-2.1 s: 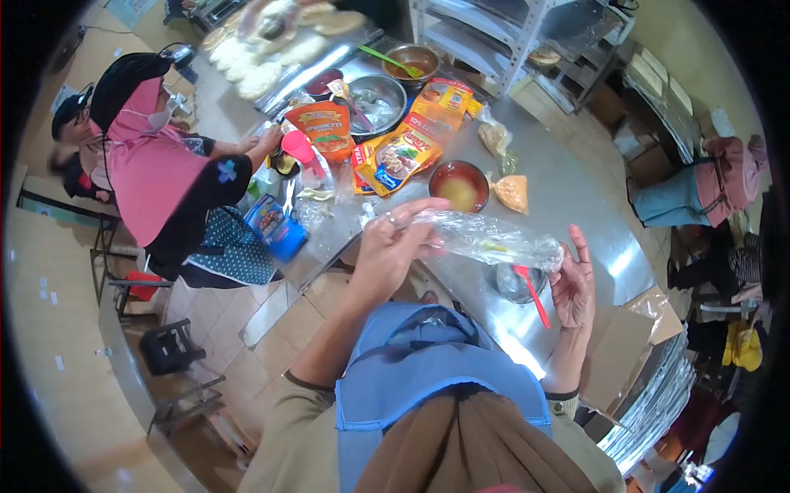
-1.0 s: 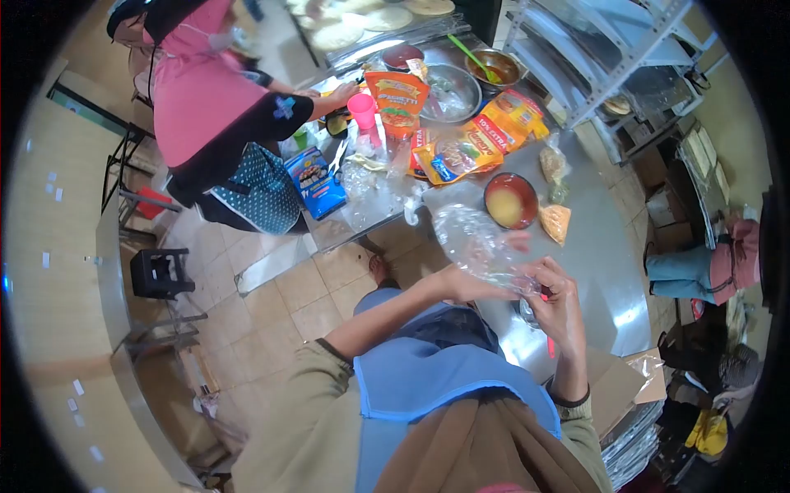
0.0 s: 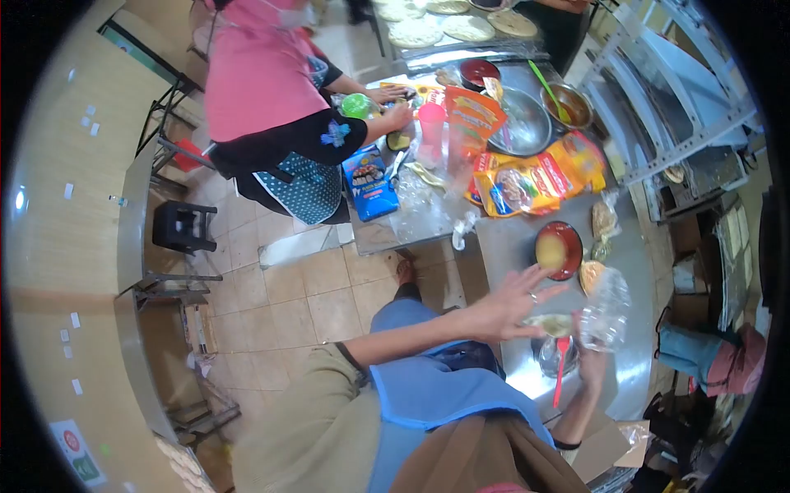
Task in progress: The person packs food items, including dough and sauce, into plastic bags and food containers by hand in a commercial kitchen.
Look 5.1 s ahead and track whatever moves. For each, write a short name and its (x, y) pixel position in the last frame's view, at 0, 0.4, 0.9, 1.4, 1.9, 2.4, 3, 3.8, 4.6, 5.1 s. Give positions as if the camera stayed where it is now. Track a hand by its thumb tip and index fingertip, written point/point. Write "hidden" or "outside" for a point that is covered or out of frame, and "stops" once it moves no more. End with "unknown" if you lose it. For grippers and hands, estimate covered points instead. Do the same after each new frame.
plastic piping bag with pale cream: (585, 320) (651, 321) (598, 312) stops
blue box of piping bags: (370, 184) (370, 184) (370, 184) (370, 184) (365, 184) (369, 201) (368, 209) (377, 206) (394, 212) (394, 204)
left hand: (545, 333)/(562, 291) (365, 203)/(369, 206) (337, 177)/(334, 177) (339, 161)/(341, 161) (336, 164)/(337, 166) (334, 180)/(336, 184) (328, 193)/(332, 196) (366, 196)/(368, 199) (383, 206)/(383, 208) (381, 205)/(382, 207)
right hand: (576, 333)/(582, 318) (639, 334)/(646, 329) (610, 332)/(617, 317) (426, 196)/(418, 188) (376, 172)/(374, 160) (390, 183)/(385, 171) (404, 230)/(404, 218) (390, 194)/(388, 185) (390, 218)/(399, 224) (390, 209)/(391, 202)

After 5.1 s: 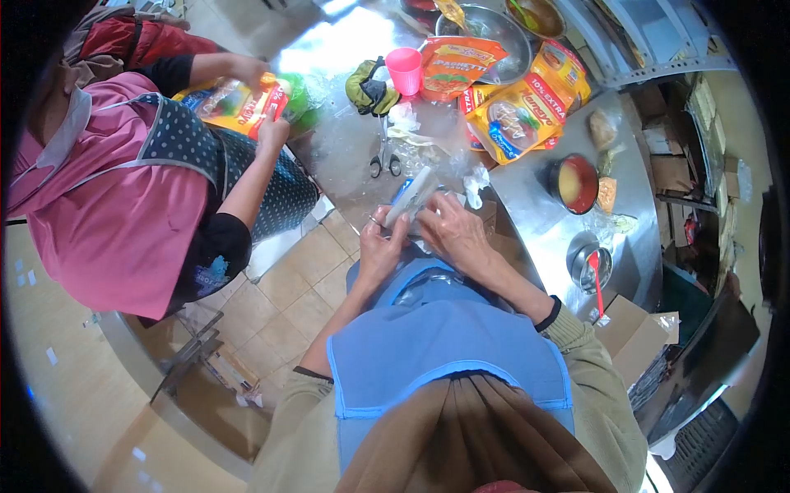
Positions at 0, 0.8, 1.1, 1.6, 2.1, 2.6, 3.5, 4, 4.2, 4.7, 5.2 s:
blue box of piping bags: (412, 205) (399, 202) (396, 203) (396, 202) (399, 204) (399, 197) stops
clear empty piping bag: hidden hidden hidden hidden hidden (401, 180) (395, 173) (399, 170) (393, 173) (392, 166) (400, 164)
left hand: (405, 217)/(403, 217) (380, 199)/(366, 193) (384, 201)/(376, 192) (383, 207)/(376, 201) (390, 205)/(392, 183) (384, 198)/(372, 190) (385, 193)/(378, 188) (387, 199)/(383, 187) (388, 202)/(382, 187) (393, 190)/(387, 182) (396, 197)/(390, 187)
right hand: (426, 226)/(424, 217) (413, 200)/(412, 182) (404, 196)/(401, 177) (411, 192)/(406, 179) (416, 193)/(416, 185) (429, 172)/(431, 167) (407, 183)/(410, 172) (410, 174)/(410, 166) (406, 172)/(407, 165) (397, 185)/(399, 172) (404, 187)/(409, 179)

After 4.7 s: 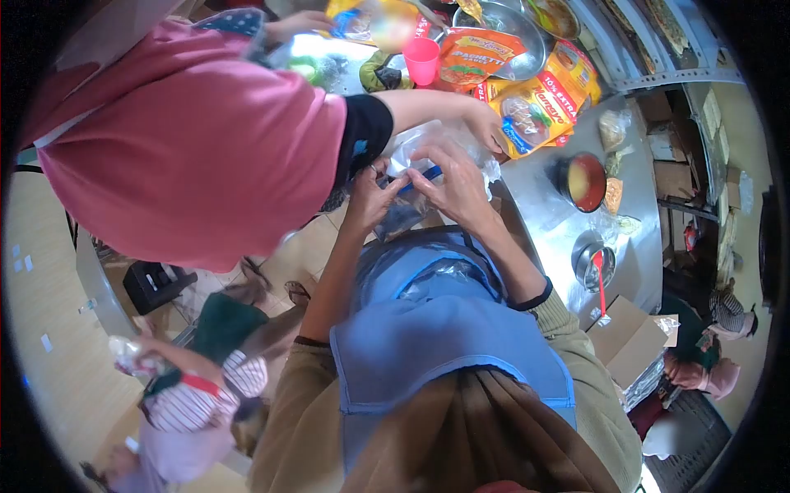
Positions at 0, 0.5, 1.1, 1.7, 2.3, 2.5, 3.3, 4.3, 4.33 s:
right hand: (416, 172)/(420, 158) (424, 173)/(428, 166) (412, 190)/(419, 171) (420, 186)/(422, 176) (427, 181)/(427, 177) (427, 180)/(427, 175) (413, 190)/(421, 171) (420, 193)/(422, 181) (420, 193)/(422, 180)

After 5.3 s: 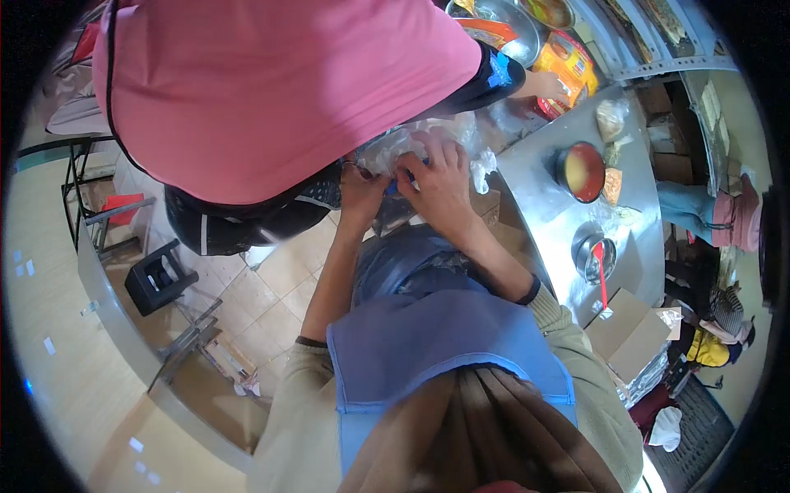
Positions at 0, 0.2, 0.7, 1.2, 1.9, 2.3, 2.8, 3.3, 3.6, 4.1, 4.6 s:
blue box of piping bags: (393, 184) (398, 180) (415, 181) (406, 185) (407, 176) (401, 175) (406, 166) (404, 156) (395, 152) (384, 162) hidden
clear empty piping bag: hidden hidden hidden hidden hidden (435, 162) (486, 155) (429, 116) (388, 112) (343, 79) (205, 244)
clear empty piping bag: (389, 154) (390, 154) (405, 162) (402, 157) (400, 151) (406, 148) (394, 152) (373, 168) (351, 165) (358, 148) hidden
left hand: (391, 172)/(365, 138) (393, 173)/(370, 143) (402, 178)/(382, 154) (408, 178)/(382, 143) (400, 179)/(381, 141) (388, 169)/(377, 154) (388, 171)/(379, 158) (390, 176)/(391, 163) (372, 184)/(374, 170) (391, 169)/(381, 152) unknown
right hand: (403, 176)/(404, 160) (399, 179)/(404, 164) (408, 186)/(410, 176) (406, 190)/(412, 170) (405, 183)/(405, 175) (456, 167)/(442, 163) (533, 143)/(514, 135) (413, 179)/(408, 157) (410, 173)/(402, 156) (391, 138)/(374, 132) (252, 271)/(249, 265)

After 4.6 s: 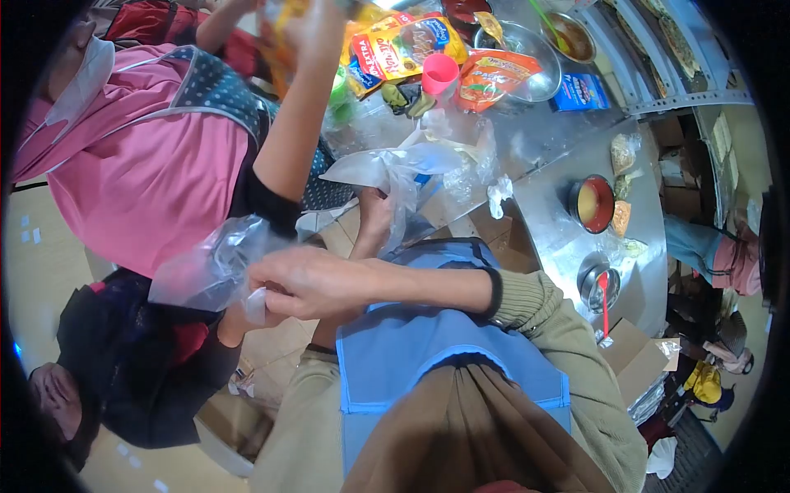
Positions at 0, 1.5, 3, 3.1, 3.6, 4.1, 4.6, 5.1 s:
blue box of piping bags: hidden (415, 183) (441, 198) (439, 193) (439, 195) (441, 185) (437, 186) (423, 197)
clear empty piping bag: hidden (404, 176) (480, 225) (483, 224) (482, 223) (484, 225) (477, 220) (496, 214)
right hand: (268, 300)/(264, 292) (449, 175)/(439, 179) (465, 212)/(462, 206) (467, 211)/(466, 203) (450, 208)/(466, 198) (464, 203)/(463, 188) (459, 197)/(461, 186) (493, 186)/(498, 161)

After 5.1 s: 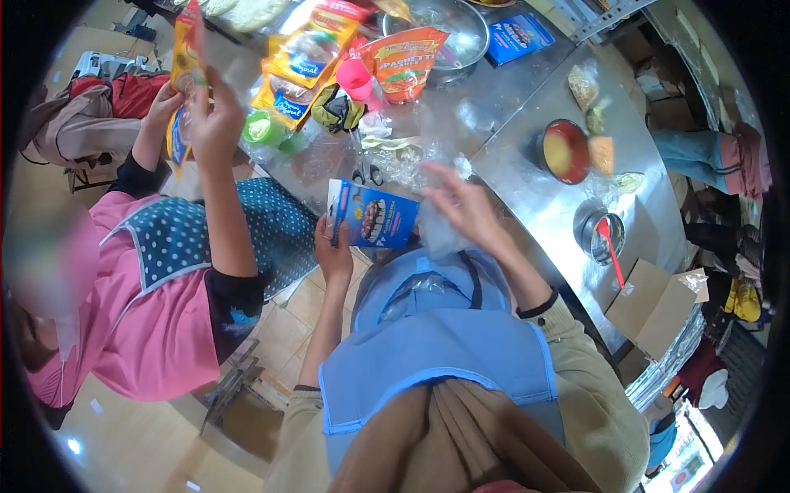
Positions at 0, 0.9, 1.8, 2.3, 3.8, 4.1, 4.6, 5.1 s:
clear empty piping bag: (441, 222) (475, 191) (575, 294) (575, 290) (559, 281) (578, 299) (592, 289) (591, 306)
left hand: (342, 223)/(330, 215) (491, 215)/(487, 210) (551, 306)/(554, 296) (532, 317)/(537, 307) (536, 304)/(524, 302) (557, 315)/(535, 287) (569, 296)/(559, 275) (576, 294)/(567, 291)
right hand: (429, 193)/(426, 163) (506, 235)/(513, 207) (620, 255)/(602, 227) (603, 261)/(593, 259) (563, 330)/(573, 300) (584, 305)/(570, 296) (620, 296)/(611, 288) (621, 292)/(611, 292)

